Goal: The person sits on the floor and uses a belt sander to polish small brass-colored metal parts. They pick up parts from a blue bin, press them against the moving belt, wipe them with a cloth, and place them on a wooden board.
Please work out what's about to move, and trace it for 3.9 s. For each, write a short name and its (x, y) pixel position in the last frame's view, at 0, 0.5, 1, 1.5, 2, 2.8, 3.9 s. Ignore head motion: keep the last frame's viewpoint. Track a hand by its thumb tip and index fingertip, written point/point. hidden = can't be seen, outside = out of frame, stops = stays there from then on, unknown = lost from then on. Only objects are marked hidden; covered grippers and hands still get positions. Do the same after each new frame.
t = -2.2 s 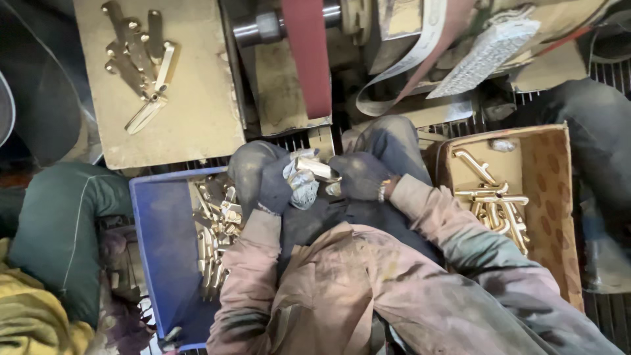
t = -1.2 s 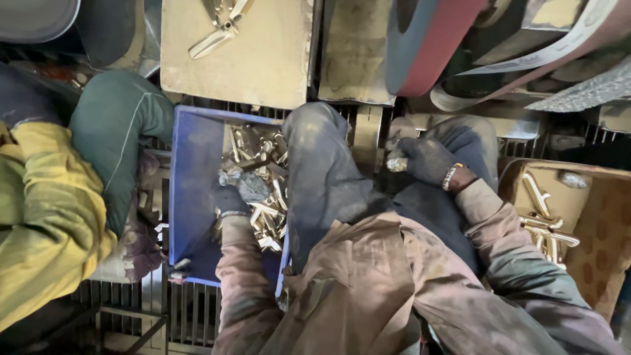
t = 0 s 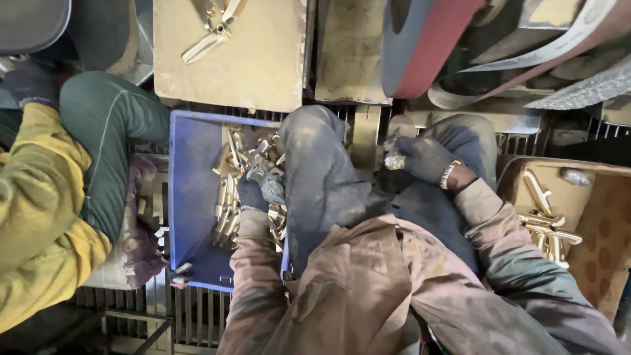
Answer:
brass lever handle: (205, 45) (205, 45) (204, 50) (215, 43) (274, 88) (383, 171) (371, 109)
gray-blue cloth: (269, 185) (274, 173) (190, 69) hidden hidden (363, 173) (338, 138)
left hand: (255, 171)/(259, 159) (273, 165)/(280, 157) (206, 77)/(190, 64) (253, 53)/(241, 39) (430, 60)/(431, 44) (362, 124)/(363, 111) (347, 115)/(353, 102)
right hand: (389, 163)/(394, 149) (392, 164)/(391, 151) (393, 159)/(394, 145) (393, 154)/(393, 142) (383, 150)/(384, 136) (402, 160)/(399, 152) (401, 114)/(396, 110)

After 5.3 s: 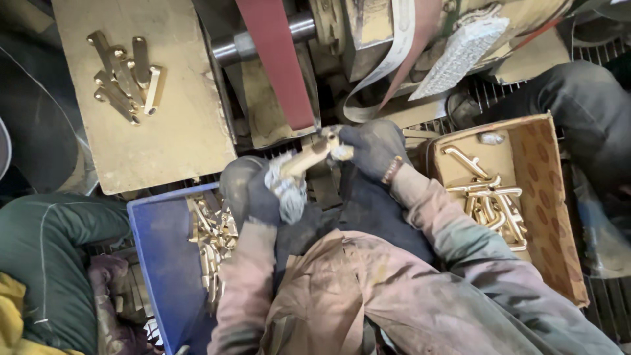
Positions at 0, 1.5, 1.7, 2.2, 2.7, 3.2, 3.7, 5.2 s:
brass lever handle: (310, 157) (327, 138) (329, 138) (318, 137) (315, 132) (313, 127) (332, 130) (318, 135)
gray-blue cloth: (287, 191) (309, 163) (312, 162) (306, 162) (302, 159) (299, 153) (316, 157) (309, 161)
left hand: (282, 167)/(293, 156) (305, 142)/(312, 139) (305, 141)/(311, 137) (296, 143)/(300, 130) (291, 136)/(299, 130) (283, 126)/(295, 119) (305, 136)/(308, 124) (299, 143)/(298, 130)
right hand: (339, 150)/(334, 140) (346, 149)/(354, 134) (344, 146)/(354, 134) (330, 137)/(337, 124) (332, 128)/(333, 121) (333, 121)/(333, 115) (355, 128)/(356, 119) (332, 125)/(329, 127)

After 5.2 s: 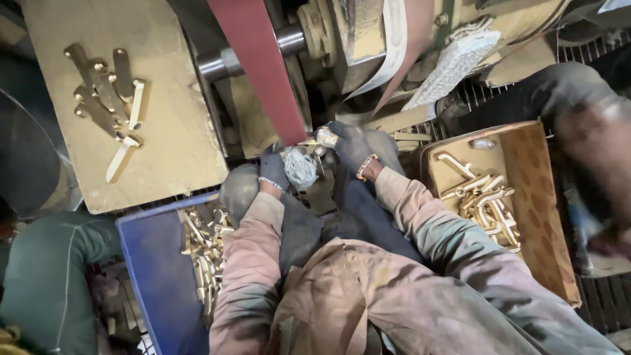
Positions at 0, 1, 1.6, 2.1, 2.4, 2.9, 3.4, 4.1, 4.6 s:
brass lever handle: (308, 144) (328, 194) (325, 198) (308, 171) (307, 165) (306, 167) (308, 185) (305, 174) (304, 167)
gray-blue cloth: (300, 169) (298, 219) (297, 220) (291, 185) (293, 178) (293, 178) (294, 204) (290, 187) (292, 181)
left hand: (289, 151)/(288, 139) (302, 209)/(302, 188) (302, 209)/(303, 187) (296, 171)/(296, 160) (298, 159)/(298, 152) (296, 156)/(298, 151) (302, 198)/(299, 177) (296, 174)/(293, 159) (293, 158)/(295, 152)
right hand: (321, 135)/(318, 137) (350, 207)/(345, 182) (343, 214)/(339, 188) (315, 195)/(318, 177) (311, 191)/(316, 176) (312, 191)/(309, 180) (316, 196)/(314, 183) (313, 199)/(312, 183) (310, 190)/(306, 186)

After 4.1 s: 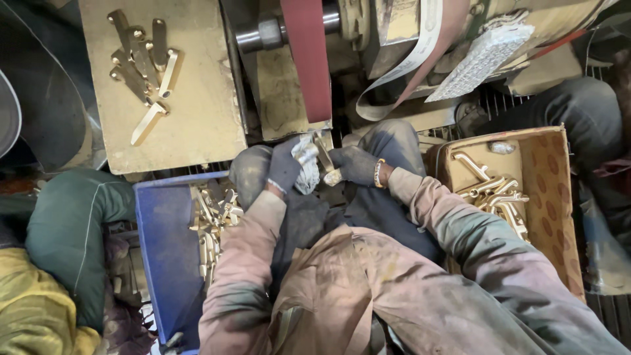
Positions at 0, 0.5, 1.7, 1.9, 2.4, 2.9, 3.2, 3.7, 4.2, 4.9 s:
brass lever handle: (323, 155) (322, 149) (206, 200) (224, 218) (217, 201) (216, 196) hidden hidden hidden hidden
brass lever handle: (147, 122) (147, 122) (147, 122) (147, 122) (147, 122) (147, 122) (147, 122) (147, 122) (144, 117) (179, 149)
gray-blue cloth: (307, 166) (309, 162) (218, 219) (231, 235) (234, 218) (232, 227) (229, 201) (215, 195) (131, 136) (189, 183)
left hand: (314, 153)/(313, 139) (312, 139)/(315, 133) (192, 212)/(191, 202) (208, 220)/(206, 215) (220, 210)/(212, 207) (223, 227)/(212, 220) (237, 196)/(221, 185) (217, 198)/(211, 182) (140, 140)/(125, 131) (179, 171)/(173, 177)
right hand: (329, 180)/(329, 165) (327, 170)/(323, 167) (320, 164)/(316, 164) (320, 166)/(318, 166) (321, 164)/(324, 160) (318, 165)/(313, 161) (318, 168)/(318, 168) (325, 170)/(320, 166) stops

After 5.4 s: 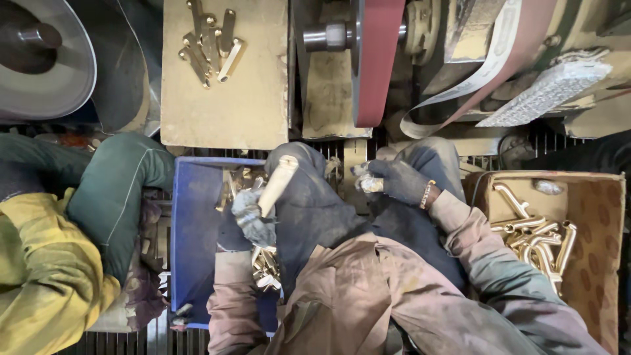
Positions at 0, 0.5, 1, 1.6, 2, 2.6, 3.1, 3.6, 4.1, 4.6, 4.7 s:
brass lever handle: (277, 185) (367, 194) (364, 183) (356, 137) (356, 137) (359, 135) (374, 189) (381, 190) (383, 172) (384, 137) (383, 138)
gray-blue cloth: (253, 217) (321, 211) (329, 206) (329, 163) (333, 161) (334, 160) (338, 208) (340, 206) (349, 190) (359, 160) (358, 161)
left hand: (262, 208)/(264, 204) (316, 182)/(323, 165) (319, 175)/(324, 159) (330, 139)/(332, 132) (330, 136)/(333, 133) (334, 138)/(340, 132) (327, 181)/(327, 163) (345, 190)/(339, 170) (356, 178)/(363, 162) (359, 144)/(363, 139) (355, 141)/(360, 136)
right hand: (363, 186)/(358, 170) (395, 191)/(386, 177) (389, 186)/(382, 164) (383, 134)/(379, 133) (382, 131)/(378, 132) (385, 134)/(381, 132) (397, 203)/(393, 175) (398, 207)/(396, 180) (401, 191)/(407, 165) (405, 146)/(414, 135) (401, 141)/(412, 131)

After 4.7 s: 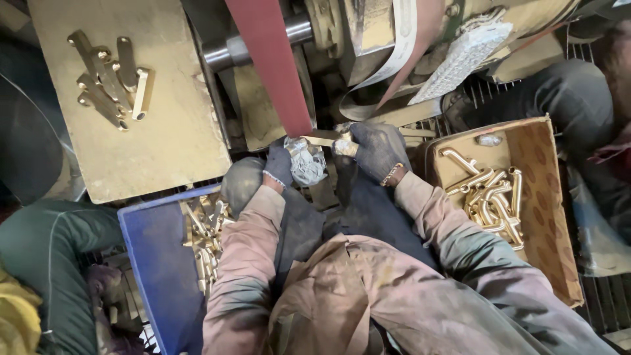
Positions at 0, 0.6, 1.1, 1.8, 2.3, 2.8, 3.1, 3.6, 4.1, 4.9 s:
brass lever handle: (321, 139) (305, 138) (313, 137) (318, 134) (307, 135) (317, 134) (308, 136) (326, 165) (331, 196) (330, 176)
gray-blue cloth: (307, 164) (297, 162) (306, 162) (308, 159) (302, 160) (310, 159) (301, 160) (304, 188) (301, 218) (301, 199)
left hand: (298, 145)/(302, 138) (283, 144)/(290, 135) (289, 144)/(295, 135) (294, 140)/(296, 132) (288, 140)/(291, 130) (293, 139)/(295, 130) (294, 142)/(297, 133) (302, 169)/(306, 158) (305, 207)/(307, 184) (305, 183)/(308, 167)
right hand: (335, 144)/(344, 130) (320, 136)/(327, 132) (332, 135)/(334, 131) (340, 133)/(341, 127) (328, 130)/(325, 134) (339, 129)/(338, 134) (326, 129)/(324, 131) (352, 179)/(351, 164) (358, 212)/(352, 184) (355, 196)/(351, 167)

